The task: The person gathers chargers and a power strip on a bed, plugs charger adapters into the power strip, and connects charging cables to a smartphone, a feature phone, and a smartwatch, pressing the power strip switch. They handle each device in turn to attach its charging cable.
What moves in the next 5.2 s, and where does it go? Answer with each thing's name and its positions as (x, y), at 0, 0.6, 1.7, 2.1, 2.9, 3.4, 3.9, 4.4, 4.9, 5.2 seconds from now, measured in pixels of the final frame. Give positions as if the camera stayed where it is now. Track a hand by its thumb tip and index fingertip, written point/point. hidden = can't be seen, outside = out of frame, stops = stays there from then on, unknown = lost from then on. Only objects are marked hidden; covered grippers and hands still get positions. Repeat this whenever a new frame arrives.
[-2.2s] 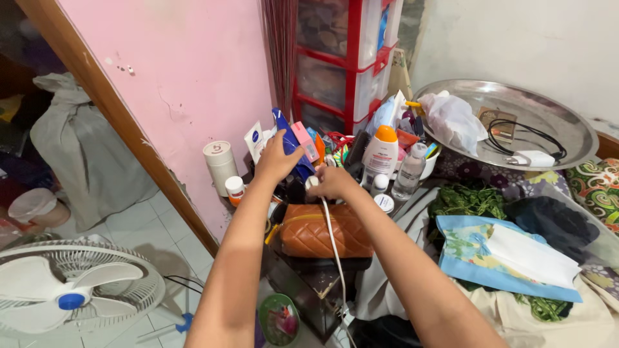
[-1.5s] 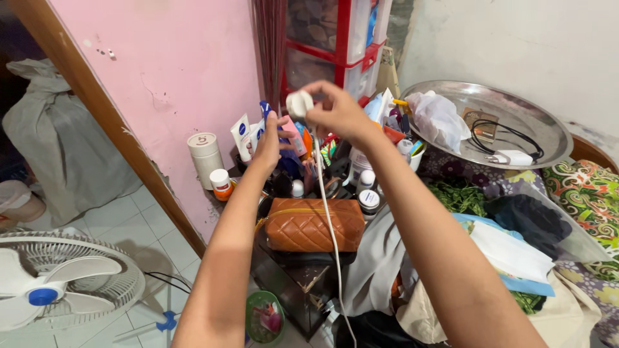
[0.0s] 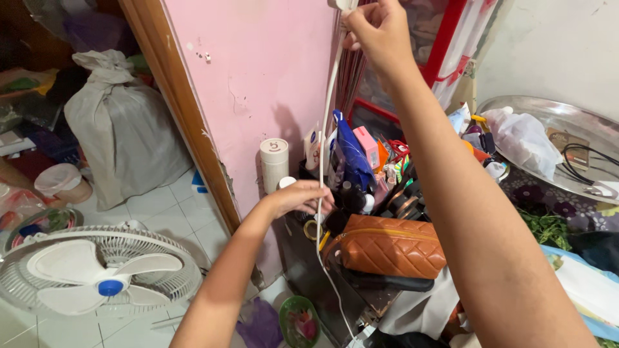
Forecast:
white plug with power cord: (343, 4) outside outside outside (335, 12) stops
left hand: (326, 189)/(329, 200) (327, 132)/(335, 143) (339, 82)/(336, 83) (342, 80)/(339, 81) (330, 75)/(326, 66) (356, 94)/(343, 78) (406, 123)/(396, 104) (452, 170)/(459, 152) (530, 230)/(540, 210) (592, 293)/(596, 270)
right hand: (349, 14)/(351, 9) outside outside outside (341, 31)/outside (380, 97)/(414, 50) (430, 144)/(468, 102) (462, 194)/(514, 165) (540, 273)/(618, 260) outside

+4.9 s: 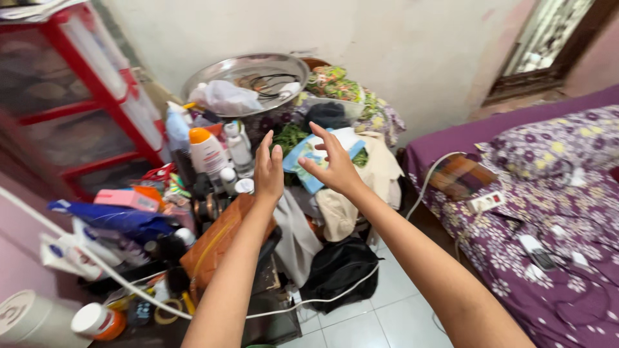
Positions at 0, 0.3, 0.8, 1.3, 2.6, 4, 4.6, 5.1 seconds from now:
left hand: (277, 146)/(270, 131) (325, 148)/(317, 136) (417, 163)/(407, 150) (508, 180)/(495, 167) (524, 176)/(526, 178) (563, 211)/(560, 213) (573, 233)/(568, 236) (540, 242)/(534, 244)
right hand: (301, 163)/(313, 124) (360, 165)/(377, 131) (460, 183)/(479, 155) (550, 202)/(579, 177) (574, 218)/(613, 208) outside (618, 278)/outside (552, 280)/(570, 279)

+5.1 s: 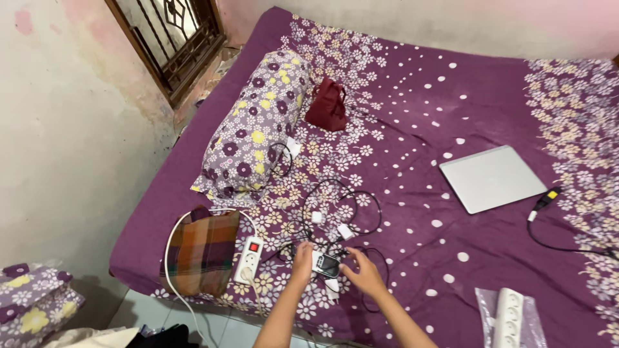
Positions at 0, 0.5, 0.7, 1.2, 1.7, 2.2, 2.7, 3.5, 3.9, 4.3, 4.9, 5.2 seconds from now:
white charger adapter: (345, 231) (345, 231) (345, 231) (345, 231) (345, 235) (346, 237) (343, 219) (353, 179) (355, 182) (322, 203) (313, 210) (314, 216)
black charging cable: (352, 194) (352, 194) (352, 194) (352, 194) (352, 194) (352, 194) (352, 197) (324, 189) (336, 193) stops
left hand: (311, 238)/(310, 235) (312, 283)/(305, 268) (315, 288)/(313, 271) (317, 298)/(317, 280) (318, 301)/(319, 287) (320, 303)/(324, 290) (317, 306)/(317, 290) (283, 293)/(281, 279) (261, 272)/(257, 254) (256, 282)/(259, 259) (258, 288)/(254, 258) (258, 288)/(253, 256)
right hand: (342, 267)/(349, 249) (331, 283)/(338, 264) (325, 284)/(330, 265) (349, 276)/(353, 277) (347, 252)/(353, 240) (349, 246)/(361, 239) (347, 228)/(356, 223) (360, 185)/(367, 181) (364, 190)/(374, 185) (333, 213)/(341, 208) (326, 222)/(333, 216) (326, 228)/(334, 221)

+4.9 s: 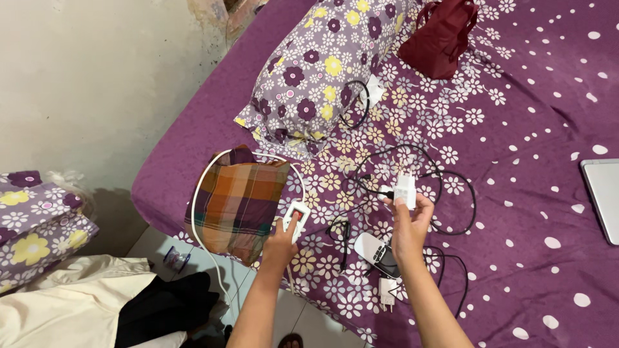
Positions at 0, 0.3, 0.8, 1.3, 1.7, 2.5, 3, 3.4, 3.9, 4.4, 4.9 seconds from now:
white charger adapter: (405, 191) (402, 199) (401, 202) (399, 219) (500, 243) outside outside (523, 177) (421, 232) (468, 226) (436, 191)
black charging cable: (432, 171) (434, 172) (441, 174) (460, 184) (507, 194) (472, 157) (416, 126) (430, 130) (430, 172) (431, 176) (495, 162)
left hand: (293, 247)/(295, 214) (293, 247)/(294, 211) (295, 245)/(275, 212) (368, 229)/(372, 197) (390, 207)/(388, 203) (397, 210)/(393, 194) (405, 189)/(396, 175) (384, 214)/(386, 238) (372, 185)/(380, 193) (339, 227)/(337, 219) (296, 253)/(270, 236)
right hand: (401, 201)/(413, 194) (398, 208)/(410, 201) (395, 213)/(407, 205) (385, 229)/(403, 222) (475, 247)/(489, 241) outside outside (523, 190)/(507, 175) (424, 234)/(405, 231) (466, 236)/(456, 231) (438, 204)/(450, 190)

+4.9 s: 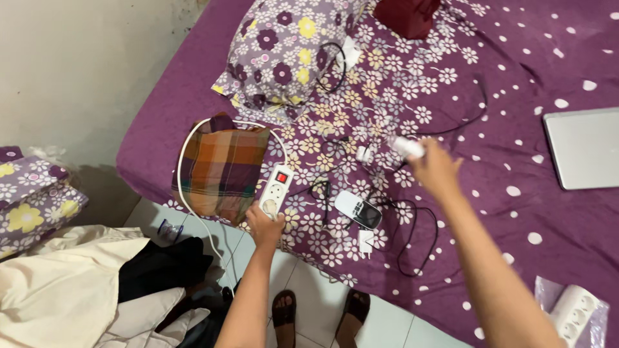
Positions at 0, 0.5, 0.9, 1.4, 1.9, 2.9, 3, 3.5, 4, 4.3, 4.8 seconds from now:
white charger adapter: (408, 148) (287, 187) (271, 190) (271, 192) (273, 193) (281, 189) stops
black charging cable: (464, 118) (416, 121) (420, 121) (420, 122) (422, 123) (415, 126) (415, 126) (415, 126) (415, 126) (415, 129) (420, 143)
left hand: (282, 217)/(256, 202) (287, 222)/(265, 202) (290, 224)/(267, 204) (290, 225)/(268, 204) (286, 226)/(266, 205) (310, 176)/(303, 157) (318, 174)/(312, 155) (339, 168)/(337, 150) (354, 164)/(357, 143) (360, 175)/(356, 151) (362, 176)/(354, 151)
right hand: (412, 161)/(422, 147) (302, 193)/(294, 186) (290, 198)/(278, 193) (287, 201)/(278, 194) (283, 202)/(273, 191) (348, 193)/(354, 171) (357, 196)/(363, 174) (367, 182)/(370, 169) (355, 167)/(367, 143) (367, 170)/(371, 165) (398, 161)/(425, 144)

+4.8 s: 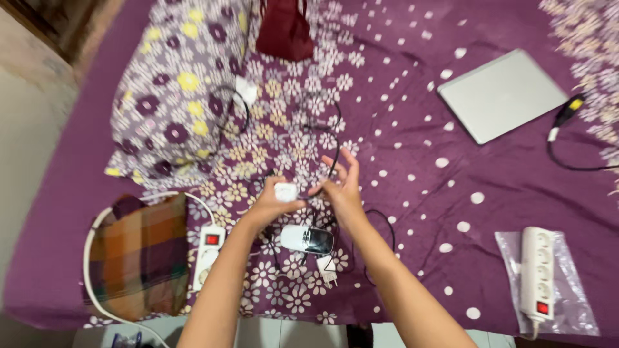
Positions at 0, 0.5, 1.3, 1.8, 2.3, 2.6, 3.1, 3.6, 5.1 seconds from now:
black charging cable: (336, 155) (292, 201) (370, 165) (335, 215) (313, 201) (356, 164) (387, 148) (409, 182) (407, 186)
white earbud case: (285, 192) (283, 177) (298, 248) (288, 177) (317, 155) (347, 206) (342, 209) (344, 97) (377, 95)
left hand: (300, 204)/(285, 183) (282, 165)/(285, 167) (302, 246)/(307, 244) (281, 169)/(293, 172) (308, 148)/(318, 149) (342, 200)/(346, 196) (344, 203)/(344, 194) (314, 82)/(334, 71) (347, 72)/(352, 56)
right hand: (324, 179)/(343, 153) (291, 228)/(284, 220) (390, 125)/(373, 126) (334, 180)/(329, 182) (351, 160)/(321, 174) (368, 125)/(352, 131) (423, 52)/(403, 48) (375, 98)/(366, 86) (364, 119)/(352, 121)

